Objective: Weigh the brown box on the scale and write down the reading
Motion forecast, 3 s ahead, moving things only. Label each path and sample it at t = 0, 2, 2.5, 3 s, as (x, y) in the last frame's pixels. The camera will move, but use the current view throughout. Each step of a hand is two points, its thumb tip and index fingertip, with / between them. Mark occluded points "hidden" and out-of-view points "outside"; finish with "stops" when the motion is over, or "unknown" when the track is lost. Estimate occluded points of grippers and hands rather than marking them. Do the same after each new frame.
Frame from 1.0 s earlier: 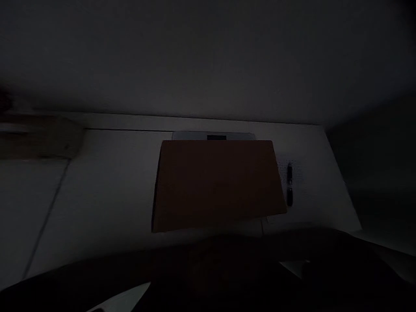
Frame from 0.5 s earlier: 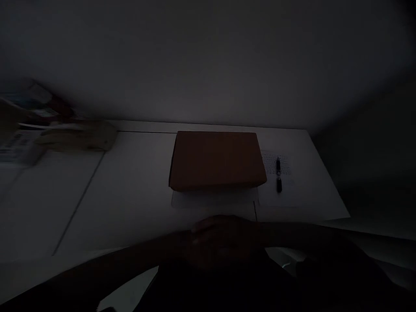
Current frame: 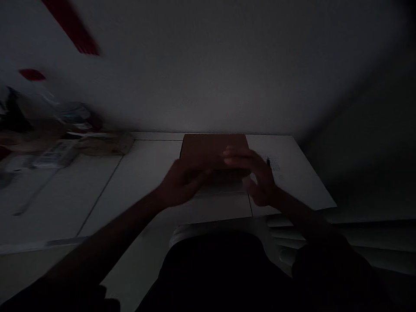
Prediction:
brown cardboard box: (215, 153) (218, 157) (187, 151) (130, 157)
right hand: (244, 180)/(226, 163) (243, 146)/(240, 135) (217, 138)/(215, 123) (164, 135)/(168, 117)

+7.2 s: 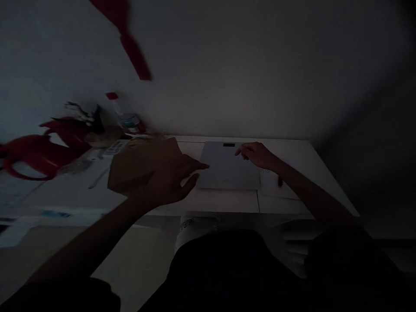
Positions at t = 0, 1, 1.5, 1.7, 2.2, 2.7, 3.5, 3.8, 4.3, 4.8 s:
black pen: (280, 179) (278, 175) (285, 168) (286, 173) (294, 166) (290, 167) (290, 165) (289, 164) (293, 164) (301, 164)
right hand: (239, 146)/(236, 157) (281, 169)/(275, 166) (286, 160)/(282, 158) (283, 158)/(284, 159) (272, 163)/(278, 169) (271, 164)/(279, 171) (271, 162)/(278, 170) (271, 163)/(278, 170) (273, 160)/(279, 169) (278, 156)/(285, 164)

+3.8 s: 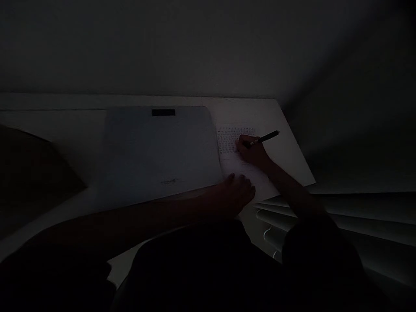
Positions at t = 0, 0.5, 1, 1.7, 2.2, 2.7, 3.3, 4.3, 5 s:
black pen: (259, 140) (263, 140) (273, 140) (269, 142) (261, 141) (259, 141) (259, 140) (258, 142) (241, 139)
right hand: (235, 141)/(245, 149) (238, 137)/(246, 147) (245, 130)/(253, 139) (239, 137)/(248, 146) (235, 141)/(244, 150) (235, 141)/(244, 149) (236, 141)/(244, 150) (255, 128)/(255, 125) (250, 137)/(247, 128)

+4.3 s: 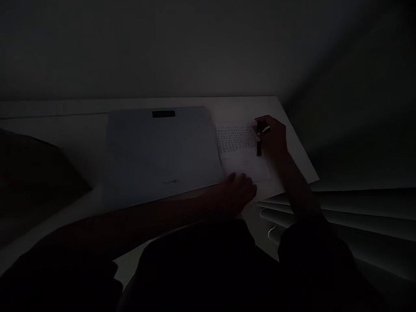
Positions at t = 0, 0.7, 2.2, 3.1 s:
black pen: (259, 140) (241, 137) (234, 136) (237, 135)
left hand: (245, 200)/(254, 187) (244, 200)/(253, 187) (201, 212)/(207, 201) (32, 254)/(51, 266)
right hand: (255, 126)/(255, 123) (251, 135)/(247, 126) (243, 133)/(243, 133) (65, 264)/(108, 251)

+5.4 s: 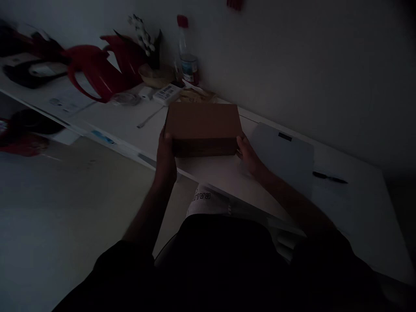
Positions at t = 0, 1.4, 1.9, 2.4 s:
brown cardboard box: (203, 129) (296, 141) (309, 144) (310, 141)
left hand: (169, 132)/(173, 124) (266, 134)/(263, 122) (279, 128)/(273, 125) (282, 125)/(275, 114)

